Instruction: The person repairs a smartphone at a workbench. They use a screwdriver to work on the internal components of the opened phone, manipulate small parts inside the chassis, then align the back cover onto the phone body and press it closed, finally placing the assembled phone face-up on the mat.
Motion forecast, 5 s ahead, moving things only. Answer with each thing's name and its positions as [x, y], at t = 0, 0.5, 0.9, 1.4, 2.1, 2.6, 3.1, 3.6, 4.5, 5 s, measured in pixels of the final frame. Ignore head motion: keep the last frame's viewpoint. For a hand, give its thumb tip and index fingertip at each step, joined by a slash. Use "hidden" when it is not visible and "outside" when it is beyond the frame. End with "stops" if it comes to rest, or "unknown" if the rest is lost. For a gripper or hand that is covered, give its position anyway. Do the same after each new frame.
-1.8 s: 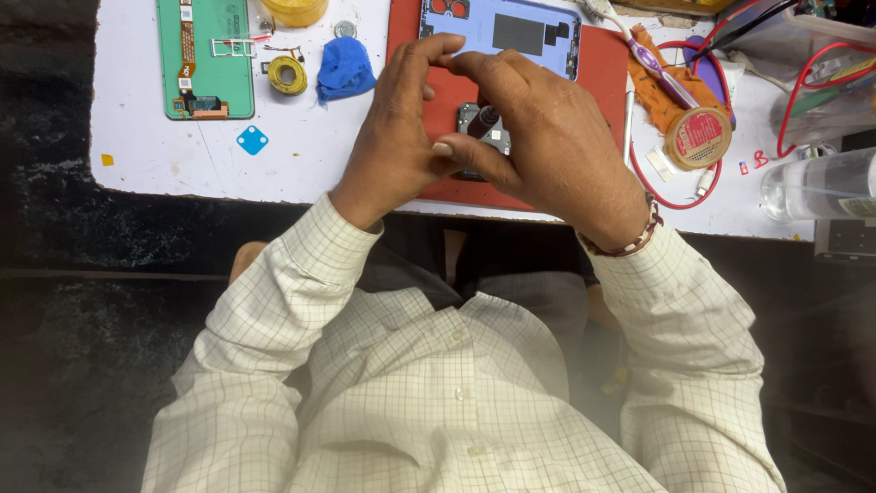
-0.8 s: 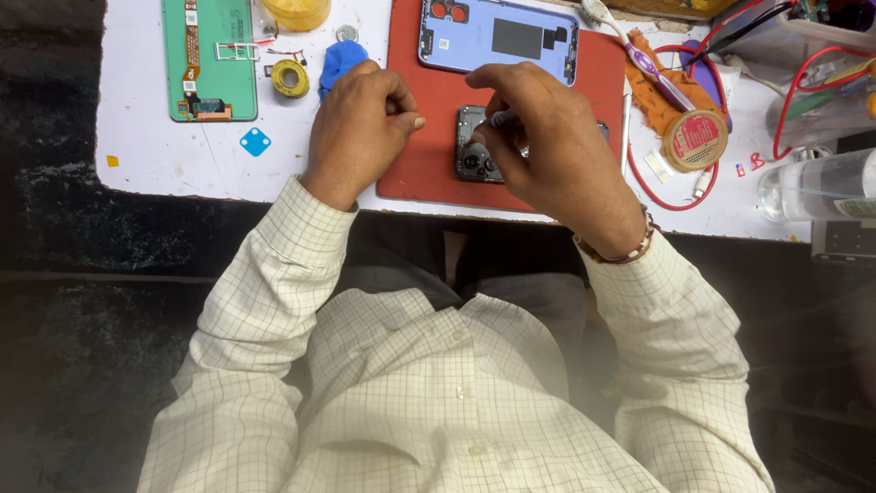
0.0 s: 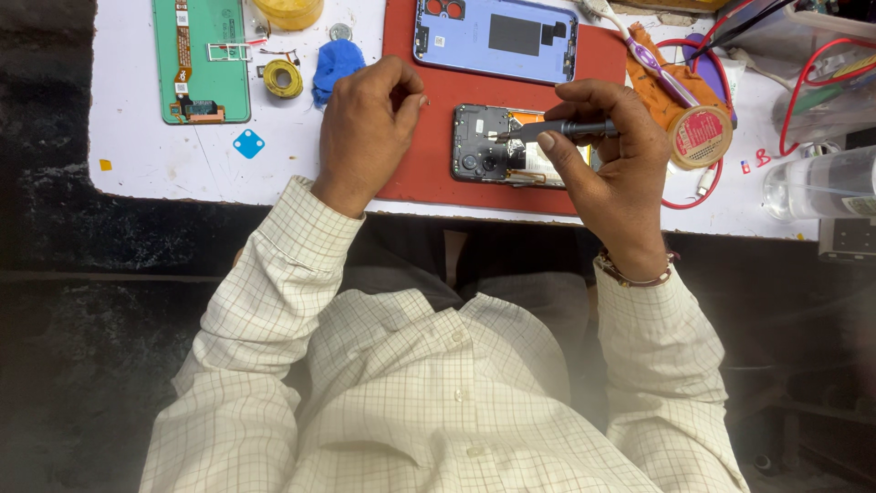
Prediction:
gray precision screwdriver: [558, 130] [568, 119] [554, 123] [556, 127] [539, 115] [534, 114] [514, 107] [511, 110] [537, 116] [595, 128]
left hand: [423, 95]/[414, 96] [457, 108]/[441, 96] [466, 121]/[448, 107] [470, 127]/[451, 112] [450, 92]/[438, 96] [453, 96]/[439, 98] [486, 135]/[465, 65] [499, 139]/[438, 37] [440, 104]/[429, 102] [439, 102]/[425, 102]
right hand: [542, 137]/[565, 91] [560, 125]/[592, 103] [551, 133]/[584, 104] [552, 136]/[583, 117] [523, 123]/[538, 87] [515, 124]/[527, 81] [467, 121]/[494, 57] [466, 126]/[485, 54] [518, 125]/[531, 76] [589, 127]/[620, 87]

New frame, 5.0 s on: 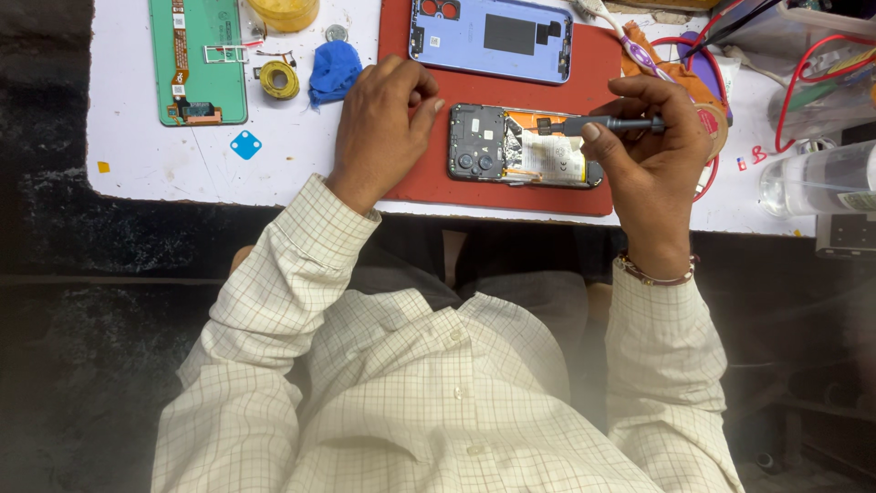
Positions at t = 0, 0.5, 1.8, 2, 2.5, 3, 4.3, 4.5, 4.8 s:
gray precision screwdriver: [591, 126] [596, 133] [601, 141] [599, 139] [600, 138] [594, 142] [598, 143] [586, 142] [564, 141]
left hand: [436, 102]/[422, 102] [428, 96]/[416, 93] [424, 96]/[407, 96] [419, 88]/[399, 96] [410, 105]/[397, 100] [415, 109]/[398, 109] [442, 107]/[430, 111] [464, 117]/[450, 107] [478, 132]/[464, 111]
right hand: [585, 125]/[616, 85] [592, 132]/[622, 97] [596, 139]/[627, 107] [597, 139]/[626, 109] [596, 141]/[628, 111] [589, 142]/[619, 113] [598, 145]/[627, 126] [585, 146]/[617, 124] [565, 148]/[594, 126]

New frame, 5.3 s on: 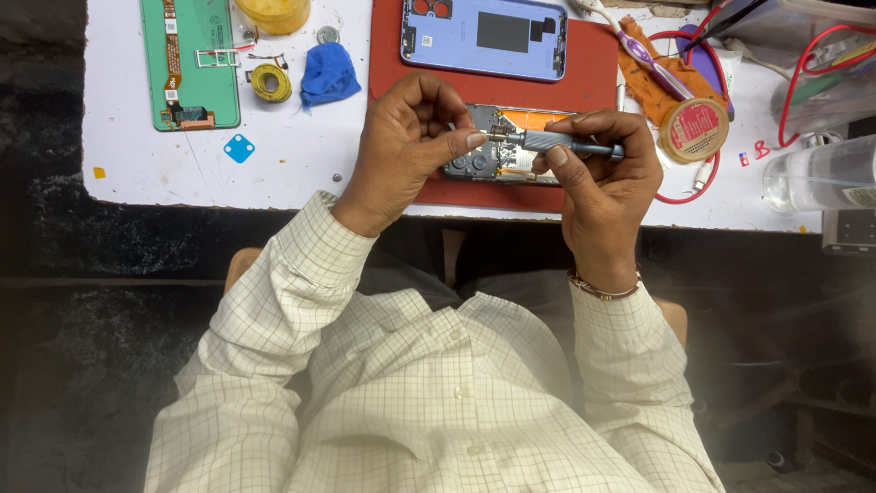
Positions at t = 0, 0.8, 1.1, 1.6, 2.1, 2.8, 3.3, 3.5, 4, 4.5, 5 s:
gray precision screwdriver: [553, 142] [554, 143] [568, 141] [533, 167] [522, 163] [496, 158] [495, 157] [501, 161] [642, 108] [664, 93] [652, 126]
blue phone back cover: [483, 32] [483, 32] [483, 32] [483, 32] [483, 32] [483, 32] [483, 32] [483, 32] [483, 32] [481, 36] [513, 31]
left hand: [476, 137]/[457, 111] [480, 135]/[463, 117] [467, 124]/[459, 114] [437, 84]/[430, 88] [439, 86]/[432, 89] [485, 189]/[479, 96] [492, 159]/[464, 40] [402, 90]/[375, 43] [412, 82]/[406, 47] [410, 53]/[402, 47] [441, 88]/[447, 85]
right hand: [556, 149]/[585, 125] [558, 150]/[589, 123] [560, 148]/[594, 130] [526, 179]/[534, 145] [514, 175]/[514, 140] [465, 183]/[474, 99] [468, 176]/[474, 102] [493, 173]/[474, 116] [632, 126]/[646, 106] [674, 96]/[682, 81] [622, 136]/[661, 108]

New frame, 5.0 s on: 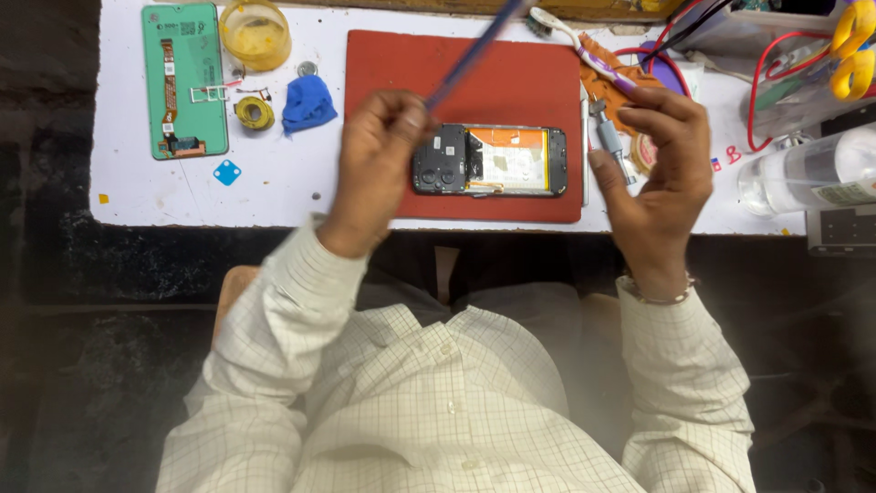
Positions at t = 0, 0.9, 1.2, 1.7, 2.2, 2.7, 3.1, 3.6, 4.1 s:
blue phone back cover: [472, 55] [602, 113] [614, 125] [744, 102] [557, 144] [492, 141] [488, 161] [484, 151] [493, 102]
opened smartphone body: [490, 160] [490, 160] [490, 160] [490, 160] [490, 160] [490, 160] [486, 172] [482, 188] [491, 116]
left hand: [417, 110]/[423, 108] [504, 198]/[526, 209] [509, 211]/[524, 220] [431, 210]/[416, 133] [507, 239]/[490, 138] [450, 196]/[446, 128] [441, 216]/[454, 150] [432, 191]/[435, 123] [447, 107]/[411, 77]
right hand: [590, 147]/[623, 118] [576, 190]/[651, 110] [611, 166]/[647, 102] [747, 138]/[782, 106] [555, 175]/[546, 151] [584, 183]/[591, 198] [511, 212]/[514, 140] [518, 194]/[518, 137] [536, 117]/[527, 103]

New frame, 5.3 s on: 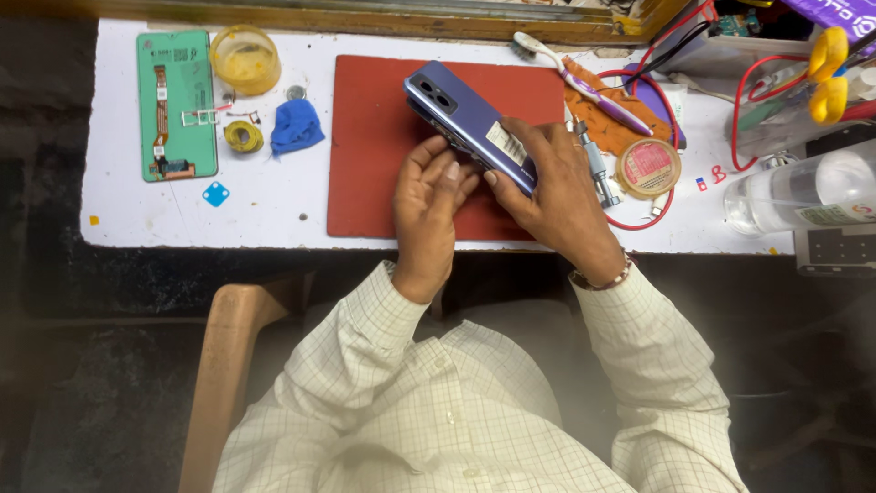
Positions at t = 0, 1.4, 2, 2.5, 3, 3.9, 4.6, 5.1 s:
blue phone back cover: [476, 129] [482, 141] [475, 149] stops
opened smartphone body: [465, 145] [470, 170] [470, 178] stops
left hand: [450, 168]/[445, 142] [442, 158]/[446, 173] [442, 153]/[442, 163] [443, 157]/[448, 145] [442, 157]/[449, 150] stops
right hand: [494, 180]/[509, 122] [497, 187]/[510, 134] [495, 200]/[507, 141] [490, 199]/[506, 142] [491, 199]/[507, 142] [498, 196]/[511, 141] [498, 192]/[510, 139] [489, 197]/[507, 141]

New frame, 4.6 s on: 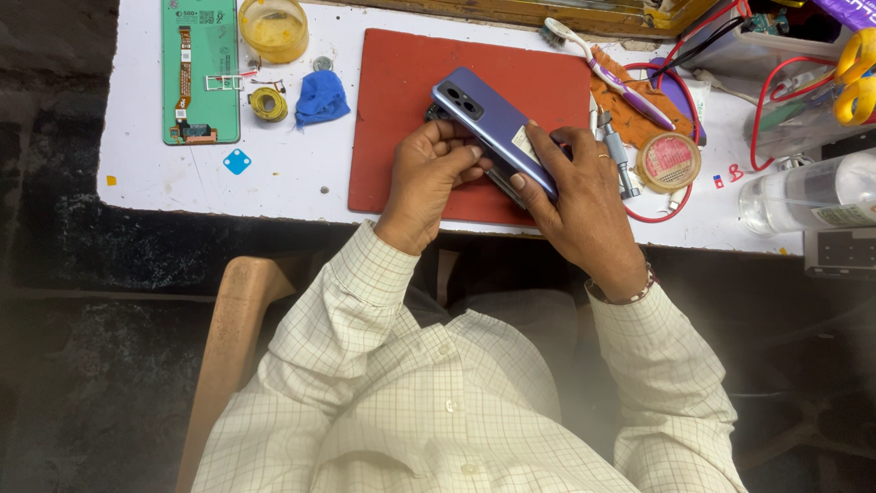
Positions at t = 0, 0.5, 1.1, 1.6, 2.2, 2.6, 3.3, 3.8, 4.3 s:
blue phone back cover: [502, 131] [496, 132] [514, 126] [509, 134] [514, 135] [519, 132] stops
left hand: [474, 146]/[476, 134] [465, 144]/[471, 137] [466, 132]/[472, 139] [465, 138]/[468, 138] [472, 139]/[481, 138] [462, 145]/[477, 137] [474, 171]/[464, 158] [478, 166]/[466, 151] [487, 166]/[481, 160]
right hand: [516, 179]/[531, 127] [506, 184]/[528, 129] [525, 177]/[544, 126] [514, 188]/[539, 135] [520, 188]/[544, 138] [524, 184]/[549, 136] stops

